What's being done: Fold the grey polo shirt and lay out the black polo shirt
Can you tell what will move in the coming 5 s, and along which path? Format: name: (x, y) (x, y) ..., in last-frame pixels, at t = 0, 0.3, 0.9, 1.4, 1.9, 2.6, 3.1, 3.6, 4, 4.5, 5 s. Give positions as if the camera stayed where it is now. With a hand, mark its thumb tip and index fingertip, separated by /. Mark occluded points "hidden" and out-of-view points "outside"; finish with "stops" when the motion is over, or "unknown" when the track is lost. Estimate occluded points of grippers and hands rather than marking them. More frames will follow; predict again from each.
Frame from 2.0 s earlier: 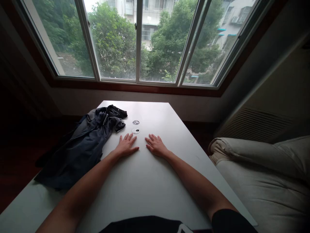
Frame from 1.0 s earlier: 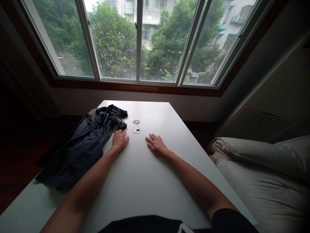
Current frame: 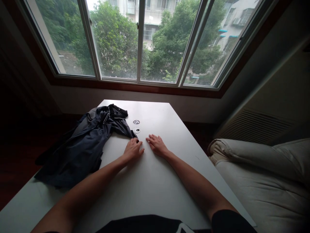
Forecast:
grey polo shirt: (85, 146) (91, 143) (94, 146) (104, 149) (114, 153) (129, 115) (141, 130) (151, 144) (137, 161) (141, 160) (144, 166)
left hand: (143, 148)/(142, 144) (162, 183)/(161, 174) (161, 176)/(158, 169) (140, 131)/(141, 126) (130, 129)/(129, 129) (89, 40)/(95, 34) unknown
right hand: (149, 143)/(146, 139) (153, 138)/(150, 137) (150, 141)/(148, 140) (148, 146)/(149, 140) (152, 142)/(151, 140) (187, 88)/(178, 100) unknown

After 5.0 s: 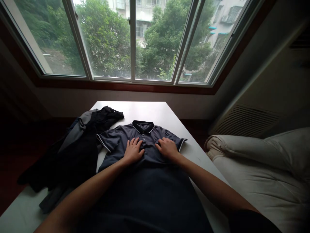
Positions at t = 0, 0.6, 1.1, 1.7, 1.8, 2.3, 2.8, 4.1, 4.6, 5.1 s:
grey polo shirt: (144, 175) (145, 164) (146, 158) (148, 162) (147, 160) (147, 159) (149, 160) (151, 168) (145, 166) (148, 166)
left hand: (144, 149)/(143, 141) (139, 134)/(136, 127) (136, 122)/(131, 117) (152, 147)/(152, 139) (163, 166)/(167, 154) outside/(208, 215) outside/(211, 218) (144, 144)/(144, 137) (115, 127)/(113, 127) unknown
right hand: (155, 144)/(157, 141) (151, 131)/(153, 126) (151, 125)/(154, 121) (170, 126)/(169, 125) (174, 127)/(177, 126) (177, 123)/(179, 122) (163, 121)/(163, 121) (158, 130)/(158, 126) (159, 131)/(157, 128) (159, 131)/(158, 129)

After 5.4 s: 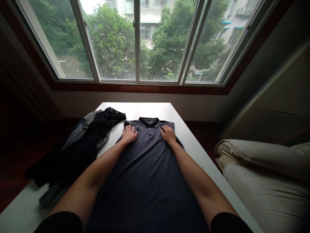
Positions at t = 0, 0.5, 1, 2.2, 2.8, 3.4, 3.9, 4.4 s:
grey polo shirt: (146, 170) (147, 170) (149, 170) (148, 162) (150, 164) (152, 166) (152, 167) (148, 169)
left hand: (138, 132)/(134, 127) (136, 128)/(134, 127) (141, 128)/(140, 129) (136, 124)/(131, 120) (145, 137)/(145, 131) outside/(219, 218) (224, 228)/(221, 221) (193, 200)/(200, 193)
right hand: (162, 130)/(161, 128) (160, 132)/(160, 129) (160, 132)/(160, 129) (161, 128)/(163, 123) (174, 121)/(172, 121) (181, 136)/(179, 135) (183, 137)/(182, 135) (178, 134)/(180, 133)

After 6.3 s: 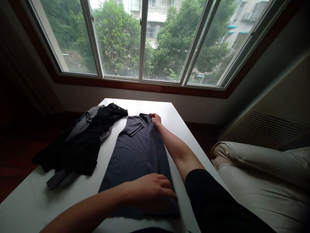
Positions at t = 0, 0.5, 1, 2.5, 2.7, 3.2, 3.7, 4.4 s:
grey polo shirt: (139, 159) (139, 155) (137, 163) (148, 162) (149, 162) (148, 157) (147, 157) (149, 161)
left hand: (168, 211)/(179, 202) (153, 194)/(161, 174) (107, 168)/(111, 152) (138, 204)/(148, 201) (139, 207)/(149, 204) (145, 197)/(156, 182) (154, 206)/(165, 200) (155, 221)/(166, 199)

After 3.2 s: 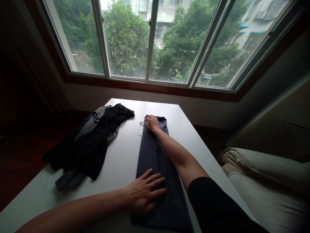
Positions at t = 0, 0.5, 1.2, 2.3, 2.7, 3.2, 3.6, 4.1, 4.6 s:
grey polo shirt: (157, 162) (156, 162) (159, 166) (160, 164) (160, 164) (164, 170) (162, 167) (165, 174) (169, 212)
left hand: (157, 207)/(168, 191) (166, 217)/(178, 211) outside/(180, 211) (163, 214)/(174, 198) (155, 210)/(170, 198) (136, 211)/(154, 210) (138, 203)/(150, 203) outside (161, 224)/(170, 218)
right hand: (146, 121)/(146, 120) (143, 120)/(144, 118) (141, 130)/(143, 124) (158, 149)/(155, 141) (181, 198)/(173, 190) (205, 232)/(194, 220) (183, 215)/(172, 200) outside/(178, 231) (209, 223)/(195, 210)

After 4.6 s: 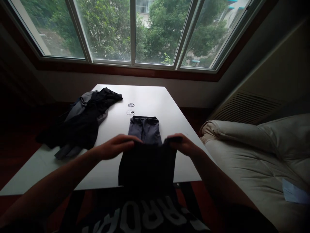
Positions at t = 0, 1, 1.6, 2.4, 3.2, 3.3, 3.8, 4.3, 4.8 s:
grey polo shirt: (146, 149) (145, 132) (163, 113) (168, 108) stops
left hand: (135, 144)/(143, 146) (138, 125)/(140, 120) (131, 122)/(133, 118) (134, 126)/(136, 122) (135, 127)/(137, 123) (135, 127)/(137, 124) (135, 127)/(136, 124) (135, 127)/(137, 124) (97, 112)/(91, 107)
right hand: (169, 147)/(164, 146) (133, 142)/(135, 129) (157, 117)/(159, 112) (160, 114)/(164, 108) (165, 113)/(168, 111) (163, 114)/(168, 111) (163, 114)/(167, 111) (162, 115)/(164, 112) (163, 114)/(164, 112)

